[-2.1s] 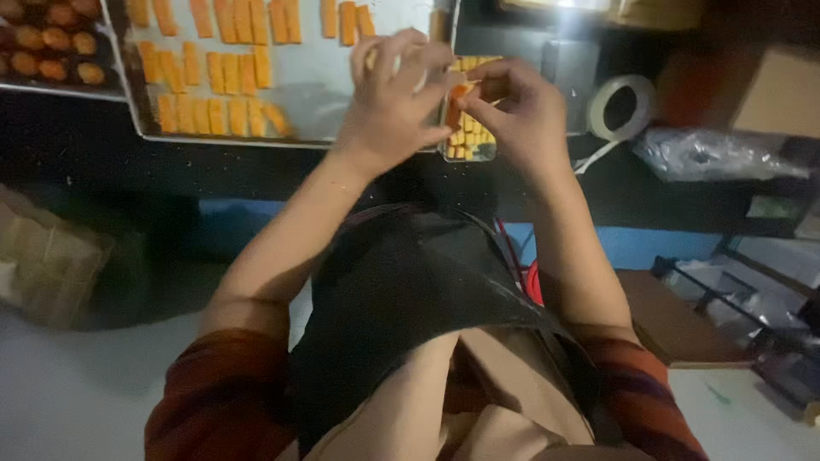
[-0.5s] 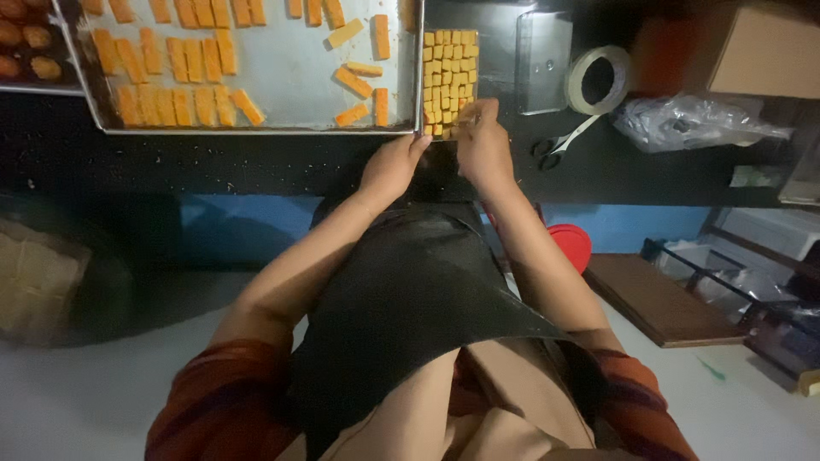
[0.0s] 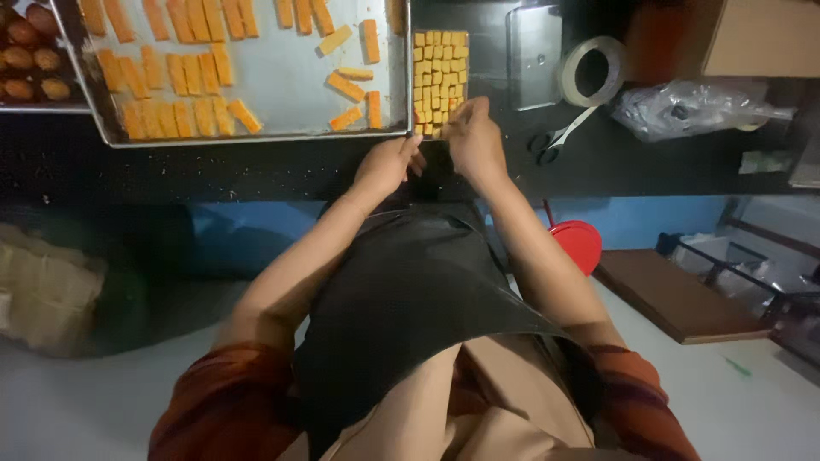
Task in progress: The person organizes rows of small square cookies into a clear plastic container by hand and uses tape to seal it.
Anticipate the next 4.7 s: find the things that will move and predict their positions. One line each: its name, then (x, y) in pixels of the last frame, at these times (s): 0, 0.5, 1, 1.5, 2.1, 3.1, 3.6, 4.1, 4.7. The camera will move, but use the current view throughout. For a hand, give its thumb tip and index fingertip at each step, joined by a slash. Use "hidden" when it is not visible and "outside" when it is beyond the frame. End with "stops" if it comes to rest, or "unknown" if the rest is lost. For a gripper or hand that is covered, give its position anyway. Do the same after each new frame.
clear plastic container of cookies: (441, 83) (441, 83) (441, 83) (441, 83) (441, 83) (434, 77) (437, 66) (435, 76) (448, 64)
pale yellow cookie stick: (334, 41) (334, 41) (334, 41) (334, 41) (334, 41) (334, 41) (334, 41) (381, 41) (467, 118)
left hand: (424, 141)/(424, 165) (435, 133)/(427, 156) (432, 133)/(425, 158) (430, 134)/(424, 161) (413, 127)/(426, 121) (442, 141)/(443, 134) (443, 142)/(456, 110) (442, 144)/(451, 122) (438, 138)/(446, 127)
right hand: (450, 130)/(461, 123) (444, 142)/(456, 128) (443, 137)/(453, 128) (453, 139)/(459, 130) (456, 122)/(461, 119) (457, 125)/(456, 114) (383, 47)/(379, 49) (397, 53)/(399, 42) (477, 123)/(483, 111)

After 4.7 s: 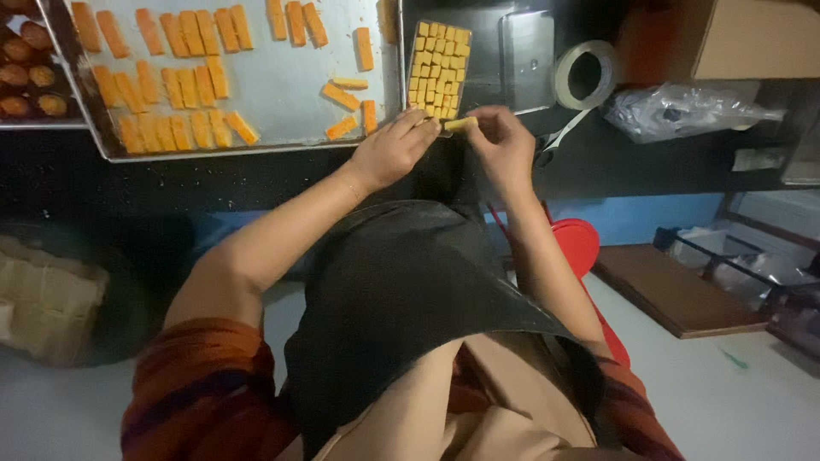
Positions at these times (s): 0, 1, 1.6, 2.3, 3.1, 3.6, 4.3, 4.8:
thin yellow cookie stick: (348, 83) (348, 83) (348, 83) (345, 88) (458, 126) (452, 124) (451, 127) hidden
left hand: (430, 144)/(437, 133) (435, 146)/(443, 134) (441, 144)/(448, 131) (429, 136)/(437, 121) (442, 144)/(442, 139) (437, 140)/(436, 142) (413, 180)/(411, 182) (437, 135)/(439, 146)
right hand: (468, 129)/(473, 117) (452, 131)/(444, 128) (453, 126)/(468, 115) (348, 90)/(371, 87) (472, 140)/(465, 130) (459, 136)/(456, 134) (452, 124)/(459, 119) (443, 126)/(453, 112)

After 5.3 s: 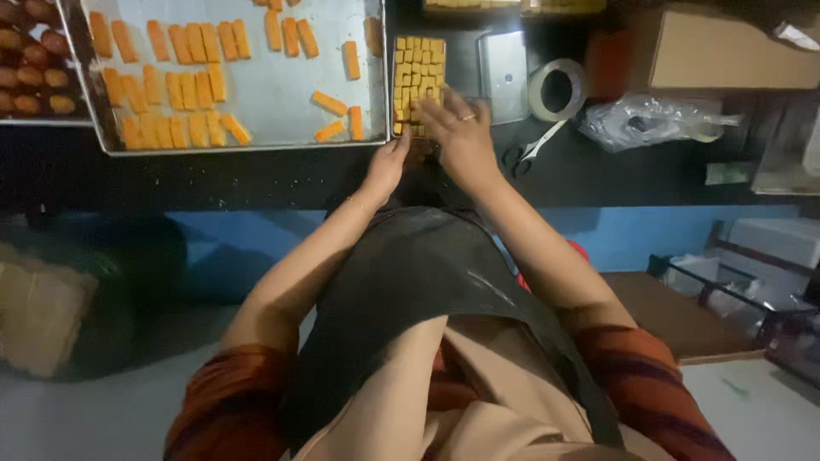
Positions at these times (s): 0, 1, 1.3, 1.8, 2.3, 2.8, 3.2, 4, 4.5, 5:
clear plastic container of cookies: (419, 86) (427, 87) (429, 86) (429, 86) (429, 86) (441, 90) (453, 98) stops
clear plastic lid: (504, 77) (504, 77) (504, 77) (495, 73) (460, 67) (446, 84) (458, 93) stops
left hand: (411, 133)/(419, 142) (425, 128)/(434, 158) (448, 147)/(434, 155) (463, 84)/(432, 43) (445, 159)/(422, 134) (435, 118)/(393, 78) (439, 123)/(424, 87) stops
right hand: (450, 132)/(416, 108) (464, 137)/(436, 101) (494, 103)/(524, 61) (476, 109)/(496, 53) (446, 104)/(459, 34) (471, 134)/(479, 67) (472, 133)/(471, 72) (467, 133)/(467, 81) (479, 133)/(486, 89) (468, 123)/(469, 74)

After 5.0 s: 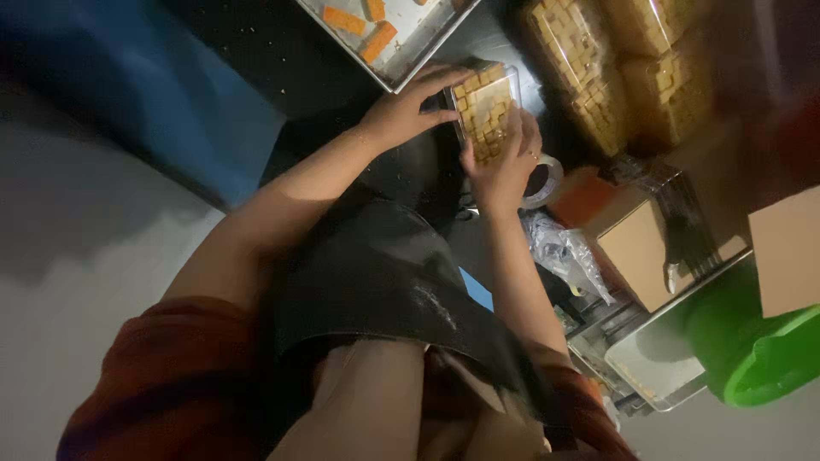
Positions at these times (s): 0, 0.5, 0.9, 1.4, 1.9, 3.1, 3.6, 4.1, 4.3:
left hand: (457, 120)/(472, 80) (460, 119)/(462, 85) (457, 117)/(469, 85) (457, 119)/(472, 84) (467, 148)/(487, 82) (468, 151)/(507, 79) (475, 150)/(509, 77) stops

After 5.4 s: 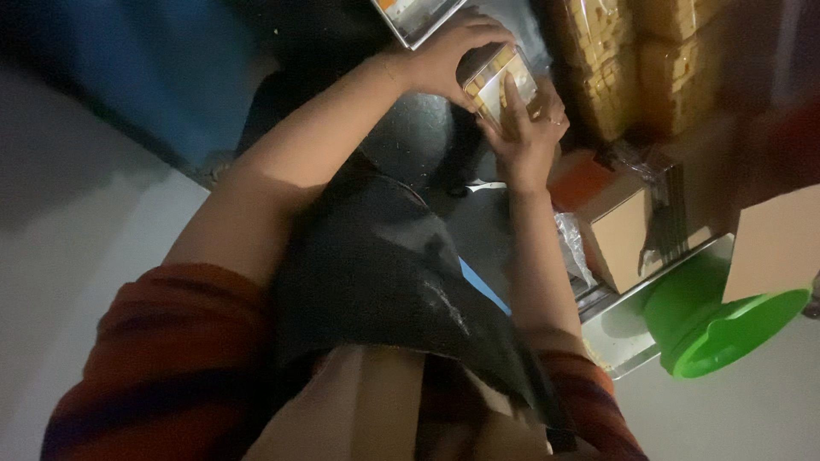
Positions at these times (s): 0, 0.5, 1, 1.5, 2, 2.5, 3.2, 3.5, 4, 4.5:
clear plastic container of cookies: (502, 91) (515, 103) (520, 106) (518, 109) (519, 110) (517, 94) (517, 91) (516, 89) (514, 85) (519, 76)
clear plastic lid: (505, 91) (515, 103) (520, 106) (518, 109) (519, 110) (518, 94) (519, 91) (518, 90) (516, 86) (520, 76)
left hand: (484, 123)/(529, 46) (462, 135)/(525, 46) (468, 110)/(530, 61) (465, 116)/(524, 64) (465, 121)/(533, 65) (482, 95)/(503, 57) (486, 90)/(504, 58) (488, 86)/(501, 56) (492, 81)/(510, 51) (517, 69)/(519, 49)
right hand: (481, 126)/(510, 88) (496, 157)/(565, 110) (510, 153)/(560, 111) (508, 159)/(558, 112) (495, 157)/(558, 112) (488, 126)/(546, 90) (493, 127)/(552, 95) (497, 121)/(552, 93) (487, 110)/(522, 86) (494, 114)/(525, 78)

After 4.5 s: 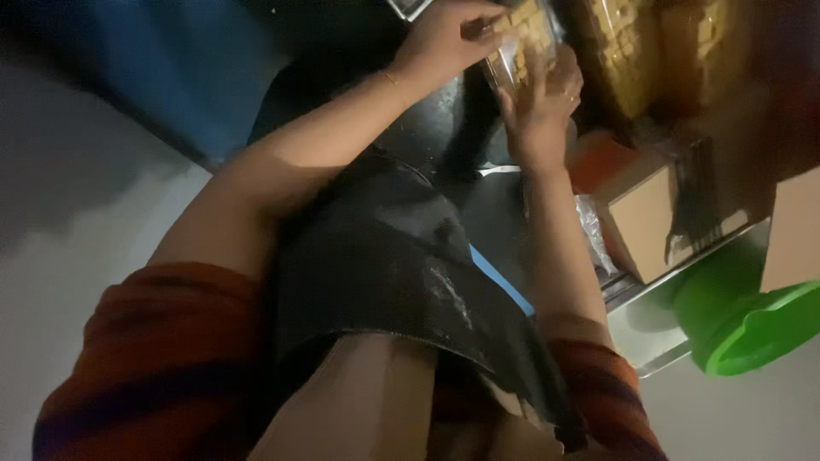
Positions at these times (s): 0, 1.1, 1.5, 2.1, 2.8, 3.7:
clear plastic container of cookies: (523, 49) (526, 57) (526, 54) (531, 58) (495, 67) (497, 70)
clear plastic lid: (524, 49) (528, 54) (527, 53) (533, 58) (501, 67) (501, 71)
left hand: (518, 39)/(520, 18) (511, 38)/(507, 40) (507, 39)/(509, 22) (566, 8)/outside (475, 103)/(488, 26) (472, 97)/(489, 32)
right hand: (499, 93)/(530, 51) (507, 102)/(572, 62) (492, 106)/(575, 64) (506, 104)/(569, 64) (470, 99)/(515, 28) (475, 105)/(506, 33)

